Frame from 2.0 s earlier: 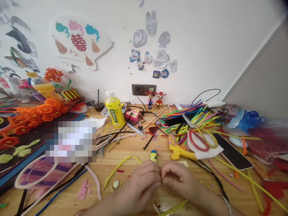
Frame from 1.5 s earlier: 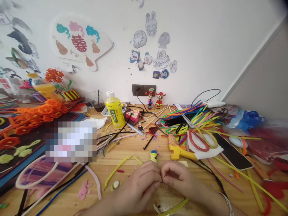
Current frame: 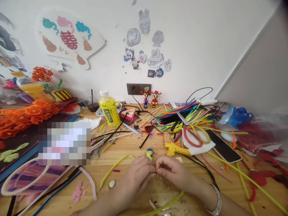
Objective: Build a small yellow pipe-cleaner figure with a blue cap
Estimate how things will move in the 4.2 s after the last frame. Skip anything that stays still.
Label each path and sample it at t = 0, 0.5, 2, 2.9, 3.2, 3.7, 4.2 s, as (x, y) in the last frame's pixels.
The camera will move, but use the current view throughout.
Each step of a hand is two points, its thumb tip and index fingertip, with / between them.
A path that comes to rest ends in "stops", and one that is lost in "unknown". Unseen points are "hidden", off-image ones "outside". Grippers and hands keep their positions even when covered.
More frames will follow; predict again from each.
scissors with red and yellow handles: (188, 127) (188, 127) (188, 127) (204, 123) (205, 126) (196, 129) (194, 129)
orange pipe cleaner: hidden hidden hidden (175, 139) (162, 160) stops
purple pipe cleaner: hidden hidden hidden (177, 149) (168, 165) stops
tiny red pipe-cleaner piece: (156, 173) (154, 166) hidden (135, 143) hidden hidden hidden
left hand: (140, 175)/(145, 178) (140, 168)/(141, 174) (134, 161)/(135, 169) (119, 147)/(121, 151) (119, 146)/(121, 151) (79, 141)/(85, 141) outside
right hand: (142, 170)/(145, 175) (141, 167)/(142, 171) (162, 140)/(163, 137) (190, 129)/(195, 123) (192, 131)/(197, 126) (183, 136)/(185, 131) (183, 134)/(185, 132)

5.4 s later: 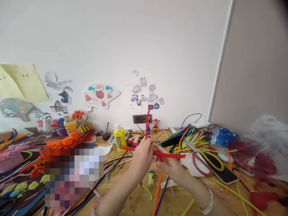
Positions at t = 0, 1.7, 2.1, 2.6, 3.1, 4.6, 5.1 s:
scissors with red and yellow handles: (197, 152) (197, 152) (197, 152) (197, 152) (197, 152) hidden (164, 173)
yellow hot glue gun: hidden (169, 172) (171, 171) (175, 152) (175, 160) stops
bunch of red pipe cleaners: (155, 154) (178, 134) stops
white glue tube: (169, 184) (169, 184) (169, 184) (169, 184) (173, 189) (180, 188) (180, 188)
left hand: (138, 144)/(142, 147) (128, 175)/(127, 180) (130, 179)/(130, 186) (133, 184)/(134, 191) (133, 185)/(134, 190) (129, 176)/(129, 183) (124, 173)/(126, 181)
right hand: (144, 163)/(140, 152) (163, 170)/(154, 159) (167, 173)/(157, 159) (171, 153)/(164, 149) (166, 190)/(170, 193) unknown

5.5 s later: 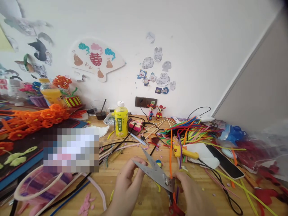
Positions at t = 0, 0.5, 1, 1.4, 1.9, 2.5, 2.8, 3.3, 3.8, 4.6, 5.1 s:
scissors with red and yellow handles: (180, 177) (163, 183) (163, 183) (163, 183) (161, 184) (160, 185) (158, 185) (158, 184) (157, 184) (157, 184) (160, 183)
single red pipe cleaner: hidden hidden hidden hidden (125, 166) (138, 179) (137, 178) (137, 178) (138, 177) (138, 177) (145, 175)
left hand: (130, 166)/(132, 170) (130, 170)/(134, 175) (133, 173)/(138, 179) (132, 175)/(136, 179) (130, 175)/(136, 174) (130, 175)/(135, 180) (128, 174)/(130, 183) (127, 173)/(131, 176) (128, 174)/(132, 177) (129, 172)/(133, 174) (129, 172)/(132, 179)

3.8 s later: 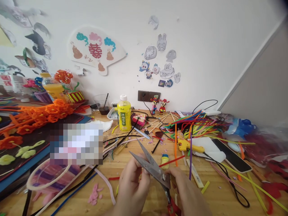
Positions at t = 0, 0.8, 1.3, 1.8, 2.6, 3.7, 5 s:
scissors with red and yellow handles: (163, 177) (162, 177) (166, 176) (205, 172) (209, 178) stops
single red pipe cleaner: (144, 170) (145, 170) (152, 169) (153, 169) (152, 176) hidden hidden
left hand: (134, 167)/(138, 171) (135, 166)/(139, 167) (135, 165)/(138, 172) (132, 163)/(135, 169) (133, 163)/(135, 172) (139, 160)/(140, 164) (150, 181)/(155, 189)
right hand: (157, 209)/(150, 172) (152, 208)/(151, 170) (153, 198)/(152, 175) (198, 182)/(193, 169) (175, 178)/(166, 160) (173, 120)/(173, 125) (157, 177)/(158, 185)

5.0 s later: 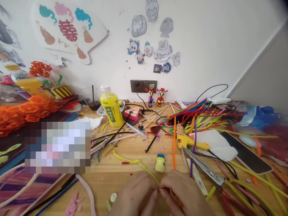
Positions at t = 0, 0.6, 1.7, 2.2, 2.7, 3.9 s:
yellow pipe-cleaner figure with blue cap: (160, 163) (160, 163) (155, 168) (156, 172) stops
tiny red pipe-cleaner piece: (159, 189) hidden (167, 171) (163, 177) hidden hidden
left hand: (141, 192)/(146, 202) (130, 177)/(127, 174) (139, 175)/(145, 161) (142, 183)/(144, 164) (94, 146)/(94, 144) (132, 172)/(134, 160)
right hand: (149, 188)/(150, 198) (159, 173)/(156, 178) (157, 169)/(155, 174) (152, 178)/(151, 183) (153, 177)/(151, 182) (196, 100)/(194, 98)

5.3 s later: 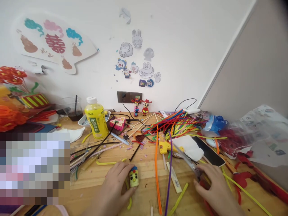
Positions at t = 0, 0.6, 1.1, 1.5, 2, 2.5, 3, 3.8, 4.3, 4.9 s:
yellow pipe-cleaner figure with blue cap: (134, 177) (134, 176) (137, 180) (137, 181) (138, 179) (133, 177) stops
scissors with red and yellow handles: (196, 170) (197, 160) stops
yellow hot glue gun: (168, 147) (168, 146) (169, 146) (169, 146) (171, 141) (168, 152) (163, 172) (154, 172) stops
purple pipe cleaner: (170, 174) (170, 174) (163, 174) (152, 175) (153, 173) stops
left hand: (118, 186)/(121, 168) (117, 186)/(121, 168) (120, 190)/(125, 173) (119, 191)/(126, 174) (121, 192)/(125, 173) (120, 186)/(123, 169) (119, 181)/(125, 174) (121, 181)/(126, 175) stops
right hand: (184, 178)/(181, 168) (162, 152)/(158, 143) (150, 153)/(148, 153) (141, 150)/(136, 149) (162, 147)/(159, 143) unknown

